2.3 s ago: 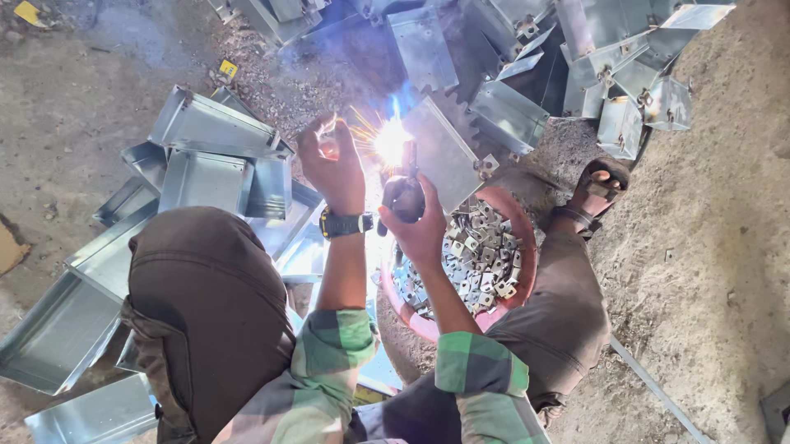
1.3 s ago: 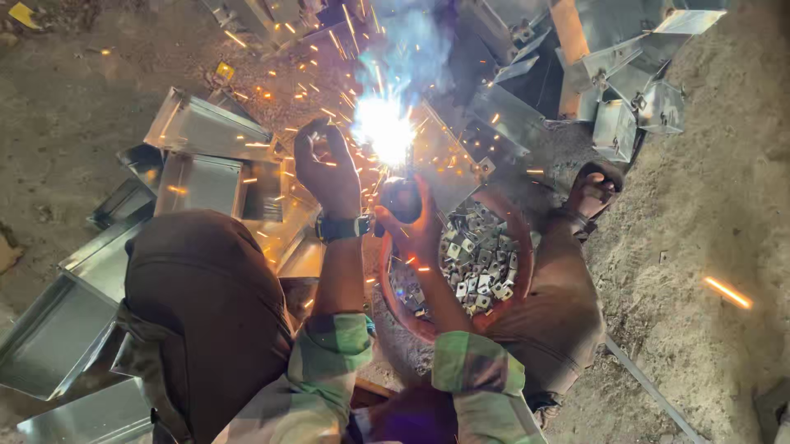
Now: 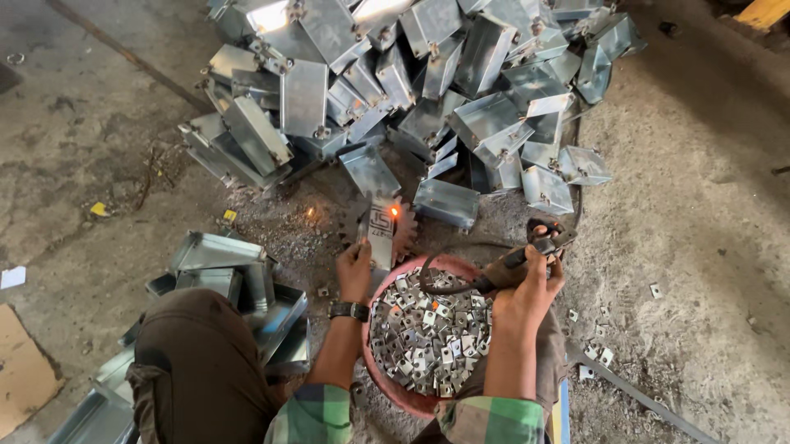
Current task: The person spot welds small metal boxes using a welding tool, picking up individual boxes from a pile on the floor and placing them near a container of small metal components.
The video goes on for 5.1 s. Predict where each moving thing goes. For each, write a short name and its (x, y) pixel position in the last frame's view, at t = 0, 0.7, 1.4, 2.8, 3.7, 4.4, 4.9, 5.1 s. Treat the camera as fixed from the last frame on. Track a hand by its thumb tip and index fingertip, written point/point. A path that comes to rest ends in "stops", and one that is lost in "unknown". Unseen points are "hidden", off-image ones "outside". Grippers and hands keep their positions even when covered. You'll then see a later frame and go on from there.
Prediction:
welding electrode holder: (518, 261) (515, 251) (508, 253) (517, 240) (453, 239) (358, 229) (348, 226) (347, 225)
galvanized metal box: (281, 318) (281, 318) (293, 307) (383, 215) stops
small metal tab with hole: hidden hidden hidden hidden (345, 235) (342, 215) stops
left hand: (367, 244)/(373, 250) (316, 238)/(278, 229) (312, 284)/(301, 282) (380, 289)/(380, 285) (343, 241)/(343, 246) (347, 229)/(348, 232) stops
right hand: (534, 250)/(552, 250) (523, 241)/(550, 242) (519, 238)/(530, 230) (525, 227)/(544, 228) (457, 225)/(479, 214) (348, 245)/(372, 220) (336, 241)/(364, 215) (336, 241)/(363, 216)

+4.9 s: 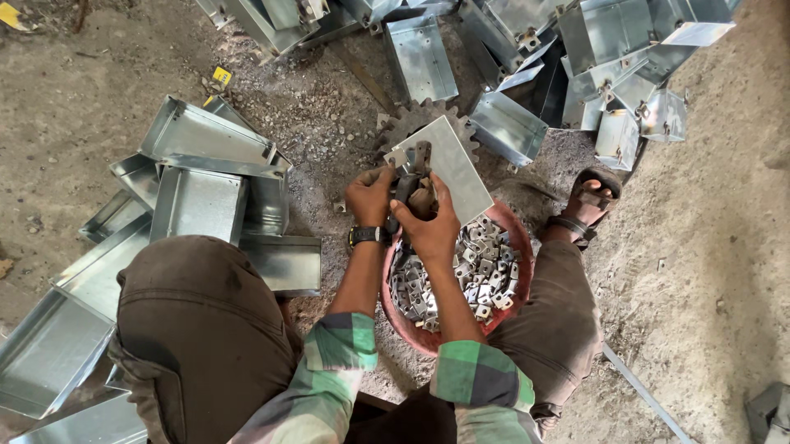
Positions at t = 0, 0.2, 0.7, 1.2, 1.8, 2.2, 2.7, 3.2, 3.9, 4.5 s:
welding electrode holder: (411, 185) (410, 183) (414, 186) (412, 187) (430, 188) (445, 212) (456, 187) (435, 180) (479, 244) (483, 273)
small metal tab with hole: (394, 158) (393, 156) hidden hidden (392, 157) (416, 174) stops
left hand: (389, 167)/(389, 169) (387, 170)/(389, 169) (387, 173)/(386, 171) (390, 172)/(391, 173) (389, 165)/(388, 169) (395, 169)/(387, 170) (453, 236)/(450, 215) (443, 224)/(441, 204) (488, 276)/(490, 252) (472, 295)/(491, 271)
right hand: (395, 204)/(432, 174) (394, 204)/(430, 174) (395, 206)/(430, 169) (392, 204)/(428, 171) (420, 205)/(446, 177) (456, 227)/(457, 192) (596, 332)/(627, 309) (495, 435)/(497, 432) outside outside

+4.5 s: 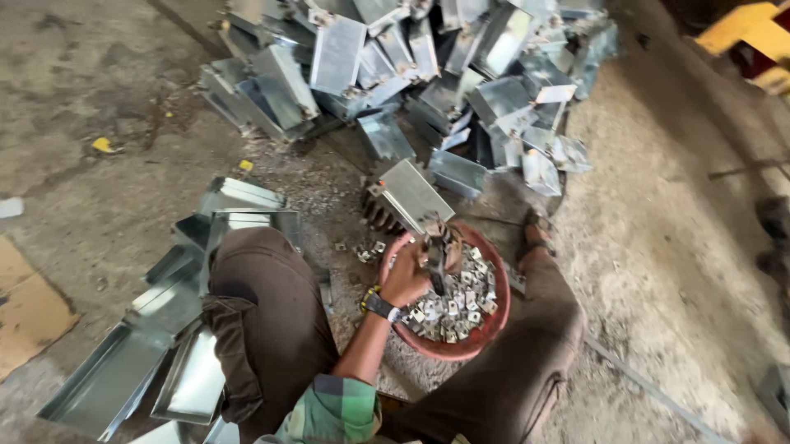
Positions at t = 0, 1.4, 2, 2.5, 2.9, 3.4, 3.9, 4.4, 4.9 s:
welding electrode holder: (437, 250) (435, 222) (470, 236) (474, 268) (469, 342) (462, 318) (482, 319) (464, 323) (460, 321)
welding electrode rod: hidden (369, 176) (349, 221) (352, 224) (391, 231) (433, 240) (432, 240) (431, 240) (431, 231)
left hand: (434, 272)/(442, 246) (349, 212)/(350, 206) (383, 217)/(374, 214) (393, 221)/(384, 215) (339, 204)/(335, 199) stops
right hand: (686, 375)/(677, 377) (427, 234)/(445, 207) (451, 249)/(470, 228) (453, 296)/(481, 248) (435, 348)/(493, 329) (434, 325)/(487, 308) (452, 323)/(498, 310) (431, 328)/(487, 312) (429, 325)/(484, 307)

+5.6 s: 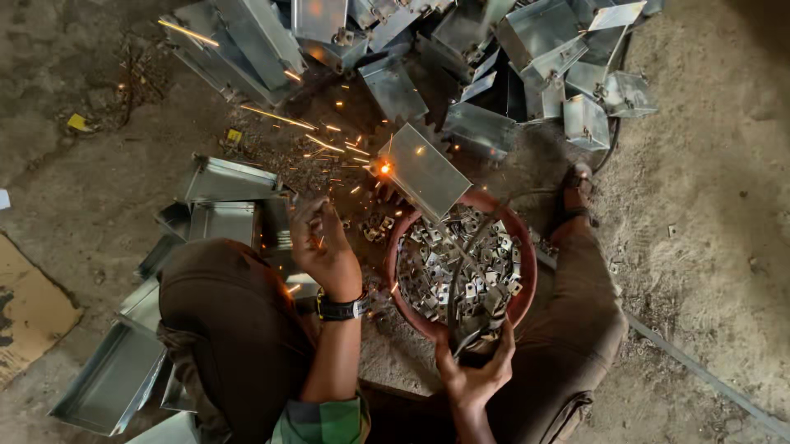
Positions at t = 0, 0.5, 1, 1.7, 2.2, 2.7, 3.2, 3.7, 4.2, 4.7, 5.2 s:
welding electrode holder: (480, 331) (476, 326) (550, 328) (679, 301) (616, 294) (591, 283) (585, 276) (529, 276) (505, 266) (498, 260) (498, 261)
galvanized metal box: (425, 171) (425, 171) (425, 171) (408, 175) stops
welding electrode rod: (442, 231) (441, 226) (557, 217) (735, 180) (614, 165) (560, 157) (540, 156) (481, 181) (453, 178) stops
small metal tab with hole: (379, 170) (379, 170) (379, 170) (436, 198) stops
small metal tab with hole: hidden hidden hidden hidden hidden hidden (393, 255) (377, 140) (375, 145) hidden hidden
left hand: (328, 209)/(325, 201) (330, 207)/(327, 202) (405, 217)/(404, 206) (434, 147)/(396, 119) (399, 261)/(393, 256) (407, 302)/(395, 283) (384, 255)/(383, 257) (373, 144)/(368, 151) (375, 151)/(374, 157) (369, 156)/(366, 155) (366, 157)/(361, 153)
right hand: (444, 333)/(506, 318) (441, 333)/(503, 314) (558, 335)/(532, 303) (653, 278)/(712, 298) (579, 287)/(644, 289) (552, 279)/(616, 276) (543, 280)/(605, 270) (491, 284)/(555, 263) (465, 276)/(529, 252) (461, 276)/(522, 248) (459, 278)/(520, 249)

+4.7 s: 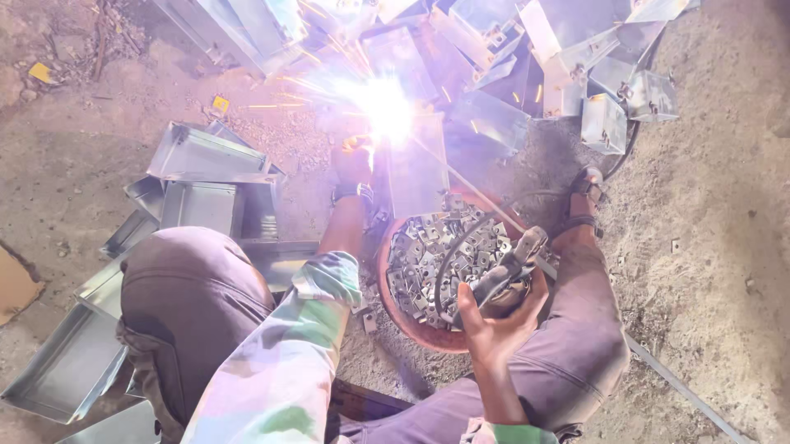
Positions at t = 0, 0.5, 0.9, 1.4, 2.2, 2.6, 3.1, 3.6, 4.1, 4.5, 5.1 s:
welding electrode holder: (506, 274) (506, 274) (508, 274) (511, 286) (475, 294) (476, 293) (515, 296) (584, 243) (697, 310) (651, 274) (635, 281)
galvanized metal box: (416, 164) (416, 164) (416, 164) (416, 164) (416, 164) (416, 164) (416, 164) (413, 174) outside hidden hidden
welding electrode rod: (463, 179) (465, 182) (463, 183) (471, 184) (432, 197) (431, 198) (477, 175) (550, 104) (772, 168) (675, 120) (640, 124)
left hand: (372, 140)/(369, 138) (368, 140)/(363, 134) (367, 135)/(364, 133) (371, 133)/(367, 135) (316, 164)/(306, 161) (317, 166)/(307, 162) (327, 167)/(323, 168) (385, 193)/(394, 194) outside (326, 136)/(279, 121) (319, 205)/(283, 208)
right hand: (465, 287)/(534, 264) (461, 288)/(532, 264) (462, 287)/(531, 262) (460, 296)/(535, 274) (439, 305)/(503, 279) (436, 308)/(501, 279) (469, 292)/(542, 272) (534, 248)/(619, 240) (666, 290)/(721, 304) (611, 263)/(678, 271) (606, 272)/(667, 266)

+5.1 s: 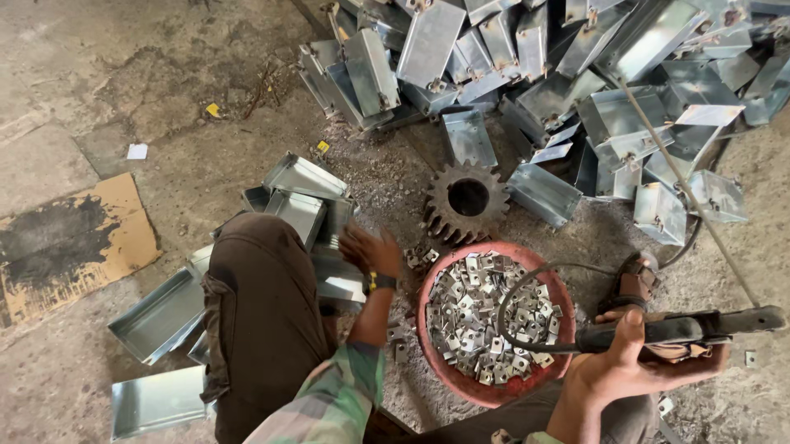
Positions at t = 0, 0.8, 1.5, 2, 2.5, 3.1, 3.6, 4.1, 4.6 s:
welding electrode holder: (673, 332) (672, 331) (666, 326) (655, 329) (609, 300) (595, 291) (575, 286) (555, 276) (544, 271)
galvanized metal box: (334, 224) (441, 169) (476, 197) stops
welding electrode rod: (685, 185) (684, 193) (666, 193) (650, 200) (571, 198) (566, 194) (545, 192) (520, 189) (513, 189)
small metal tab with hole: hidden hidden hidden hidden (437, 175) (456, 165) stops
left hand: (381, 229)/(351, 224) (409, 190)/(421, 192) (430, 251)/(426, 245) (442, 274)/(441, 270) (427, 185)/(427, 185) (450, 161)/(460, 153) (459, 174)/(449, 171) (445, 164)/(439, 168) (443, 167)/(441, 167)
right hand: (642, 312)/(711, 326) (635, 317)/(710, 331) (623, 313)/(699, 325) (617, 315)/(689, 327) (562, 301)/(633, 298) (554, 289)/(622, 289) (537, 284)/(604, 280) (516, 279)/(580, 269) (505, 276)/(568, 260)

